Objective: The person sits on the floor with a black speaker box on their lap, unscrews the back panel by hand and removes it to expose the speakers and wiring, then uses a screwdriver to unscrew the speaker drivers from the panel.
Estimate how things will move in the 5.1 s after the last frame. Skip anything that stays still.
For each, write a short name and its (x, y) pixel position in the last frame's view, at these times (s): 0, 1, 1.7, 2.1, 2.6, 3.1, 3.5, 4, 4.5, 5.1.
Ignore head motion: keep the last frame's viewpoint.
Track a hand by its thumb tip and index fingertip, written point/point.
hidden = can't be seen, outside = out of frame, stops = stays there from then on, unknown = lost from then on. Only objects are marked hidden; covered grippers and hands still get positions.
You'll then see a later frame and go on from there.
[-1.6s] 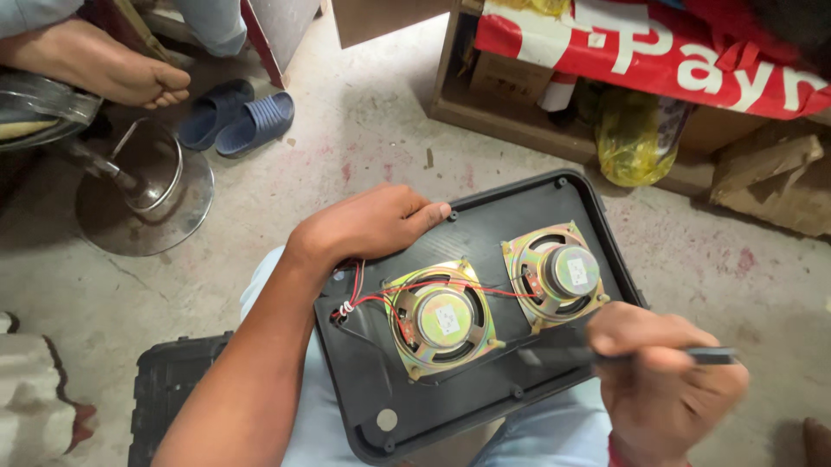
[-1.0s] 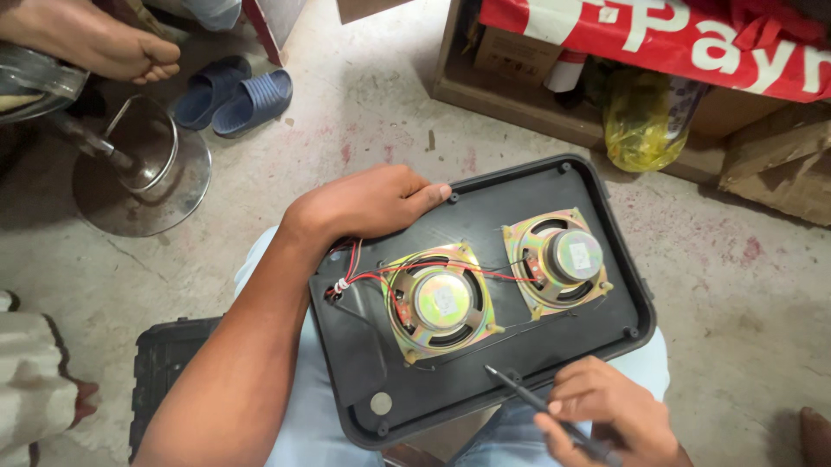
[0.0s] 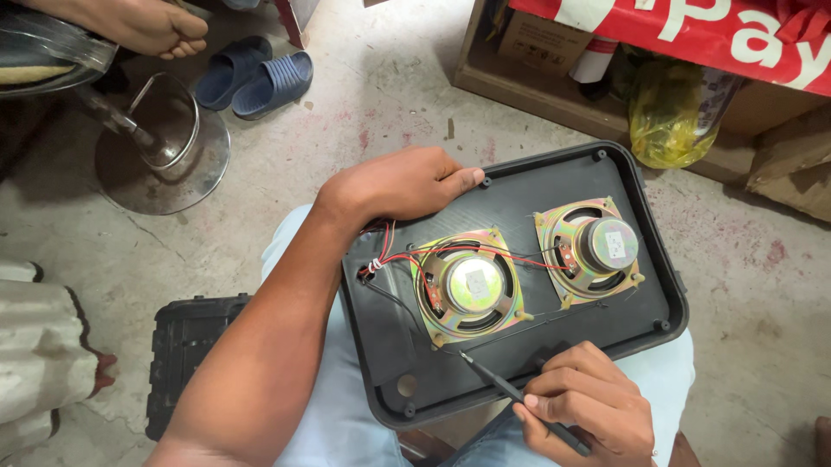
thin black screwdriver: (523, 402) (598, 383) (650, 372) (643, 363) (648, 362) (647, 365) (650, 363) (664, 366) (656, 361) (651, 360)
right hand: (512, 405)/(537, 401) (591, 372)/(623, 393) (647, 358)/(660, 390) (637, 349)/(658, 379) (639, 349)/(661, 380) (644, 352)/(662, 384) (645, 350)/(667, 380) (664, 353)/(672, 386) (651, 348)/(666, 375) (649, 347)/(661, 378)

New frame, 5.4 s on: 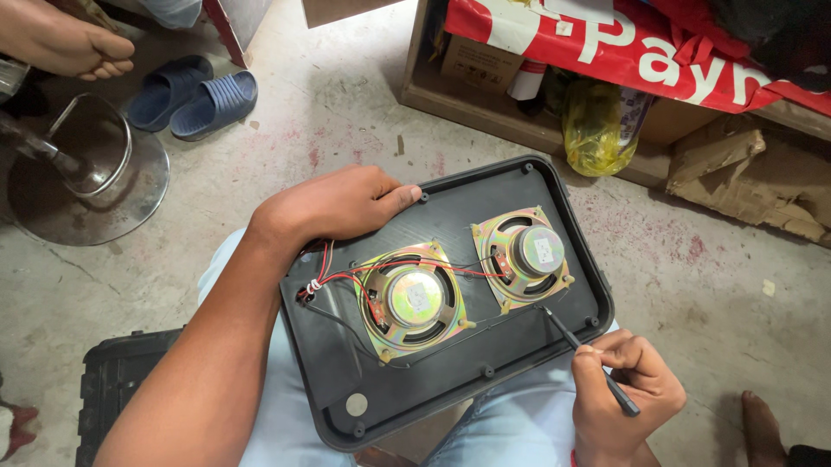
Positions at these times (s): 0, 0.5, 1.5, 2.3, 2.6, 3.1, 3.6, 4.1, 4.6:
right hand: (585, 348)/(599, 374) (589, 349)/(603, 373) (588, 356)/(609, 383) (585, 346)/(602, 374) (592, 349)/(608, 377) (589, 347)/(609, 375) (602, 346)/(616, 376) (600, 351)/(614, 386) (592, 346)/(603, 374)

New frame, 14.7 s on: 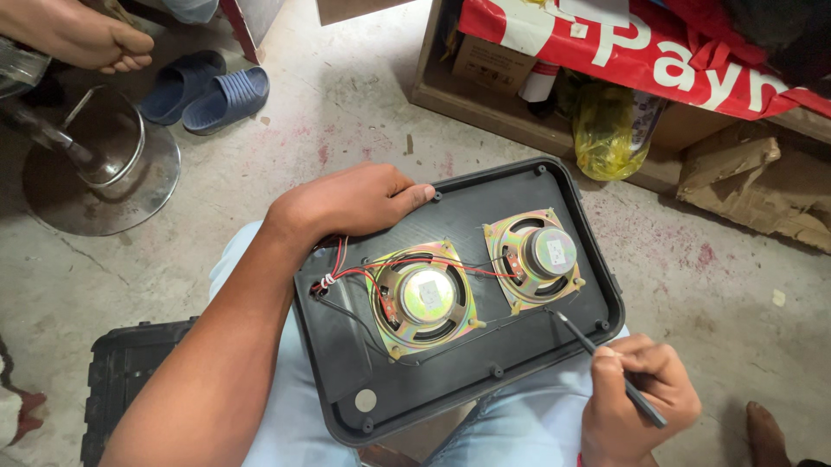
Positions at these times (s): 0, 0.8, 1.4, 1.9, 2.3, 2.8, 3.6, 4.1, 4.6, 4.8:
thin black screwdriver: (610, 368) (602, 365) (607, 366) (711, 314) (639, 258) (593, 263) (625, 276) (645, 288) stops
right hand: (601, 348)/(614, 370) (597, 348)/(608, 371) (605, 348)/(615, 374) (704, 320)/(726, 323) (653, 242)/(625, 251) (595, 256)/(592, 251) (629, 263)/(615, 267) (645, 271)/(631, 273) (637, 269)/(622, 273) (648, 269)/(628, 272)

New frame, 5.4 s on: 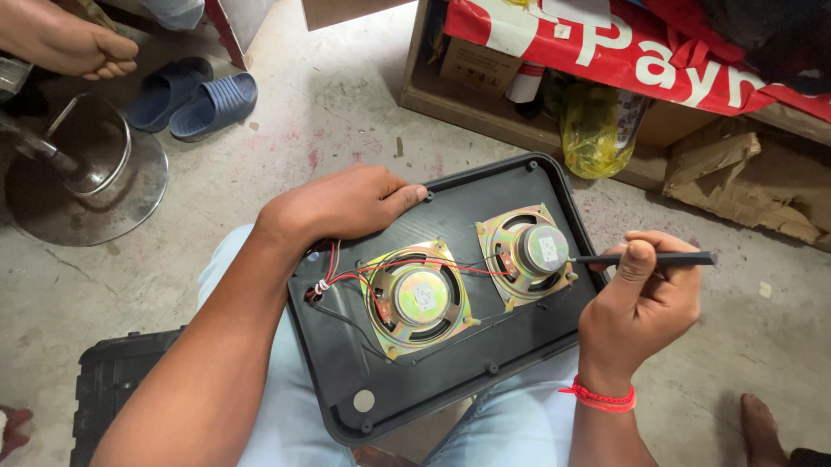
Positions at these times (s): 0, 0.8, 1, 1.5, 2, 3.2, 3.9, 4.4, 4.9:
thin black screwdriver: (641, 259) (589, 261) (575, 257) (561, 255) stops
right hand: (643, 239)/(631, 246) (571, 258)/(575, 253) (557, 250)/(562, 247) (537, 246)/(550, 246) (538, 246)/(550, 245) (542, 247)/(551, 251) (542, 246)/(553, 248) (540, 246)/(549, 248) (536, 244)/(546, 243)

